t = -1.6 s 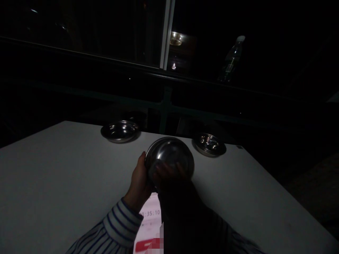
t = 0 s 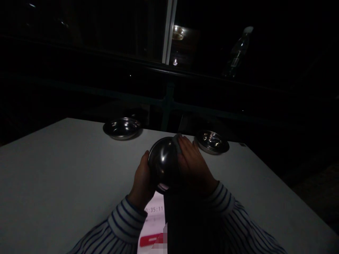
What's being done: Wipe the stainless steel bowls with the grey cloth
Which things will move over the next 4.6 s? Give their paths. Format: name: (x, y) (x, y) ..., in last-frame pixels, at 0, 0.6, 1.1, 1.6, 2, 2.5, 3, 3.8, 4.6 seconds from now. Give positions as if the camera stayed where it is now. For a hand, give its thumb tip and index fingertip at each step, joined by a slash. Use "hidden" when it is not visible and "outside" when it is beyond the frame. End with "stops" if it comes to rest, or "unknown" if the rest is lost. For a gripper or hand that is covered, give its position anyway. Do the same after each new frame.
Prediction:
grey cloth: (178, 145) (169, 158) (171, 142) (163, 157) (173, 140) (176, 140) (192, 152) (172, 168) (184, 145)
left hand: (152, 152)/(161, 153) (153, 153)/(163, 154) (148, 151)/(158, 164) (146, 150)/(159, 165) (145, 150)/(160, 165) (151, 150)/(162, 161) (148, 150)/(159, 149) (148, 151)/(160, 151) (152, 151)/(163, 150)
right hand: (173, 163)/(170, 147) (163, 174)/(155, 160) (168, 165)/(162, 150) (166, 167)/(160, 154) (173, 159)/(167, 146) (181, 148)/(173, 138) (196, 149)/(189, 139) (163, 186)/(154, 174) (184, 151)/(180, 137)

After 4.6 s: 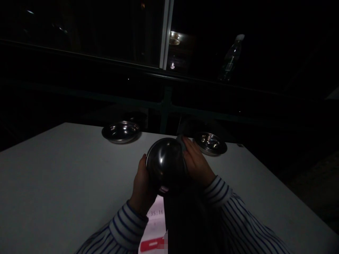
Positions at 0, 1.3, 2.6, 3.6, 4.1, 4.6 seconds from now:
stainless steel bowl: (167, 166) (165, 157) (181, 162) (183, 168) stops
grey cloth: (183, 147) (205, 164) (214, 166) (195, 157) (190, 150) (199, 151)
left hand: (151, 154)/(162, 153) (143, 148)/(156, 159) (196, 178)/(189, 175) (191, 145)/(186, 149) (187, 138)/(185, 144) (187, 140)/(180, 136)
right hand: (183, 154)/(178, 139) (213, 157)/(205, 151) (221, 158)/(212, 154) (206, 152)/(203, 147) (199, 149)/(191, 146) (213, 140)/(207, 136)

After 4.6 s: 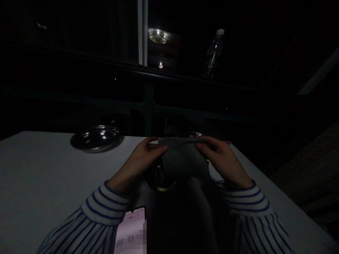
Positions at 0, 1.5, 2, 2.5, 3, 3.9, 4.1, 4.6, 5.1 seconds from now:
grey cloth: (183, 157) (191, 154) (200, 157) (196, 149) (167, 167) (178, 165) (178, 159) (175, 155) (176, 154)
left hand: (168, 146)/(163, 141) (171, 157)/(169, 150) (188, 175)/(178, 137) (182, 165)/(185, 156) (170, 148)/(166, 148) (164, 144)/(163, 147) (157, 140)/(154, 142) (148, 138)/(144, 135) (149, 145)/(147, 135)
right hand: (196, 144)/(191, 140) (219, 136)/(214, 134) (221, 131)/(219, 129) (212, 134)/(214, 130) (183, 158)/(183, 152) (202, 148)/(197, 149) (209, 144)/(204, 145) (217, 142)/(213, 143) (211, 145)/(207, 138)

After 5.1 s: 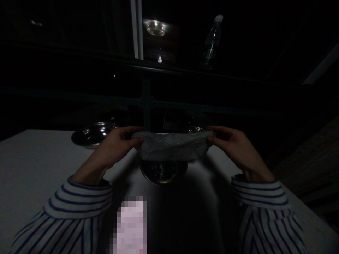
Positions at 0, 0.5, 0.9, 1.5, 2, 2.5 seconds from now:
grey cloth: (173, 146) (175, 148) (180, 152) (161, 150) (167, 156) (174, 149)
left hand: (146, 138)/(144, 128) (144, 136)/(143, 140) (164, 153)/(165, 149) (157, 130)/(167, 138) (166, 142)/(170, 146) (166, 152)/(169, 153)
right hand: (207, 137)/(205, 129) (212, 132)/(209, 134) (212, 126)/(208, 124) (171, 180)/(159, 170) (180, 146)/(178, 147) (182, 146)/(177, 146)

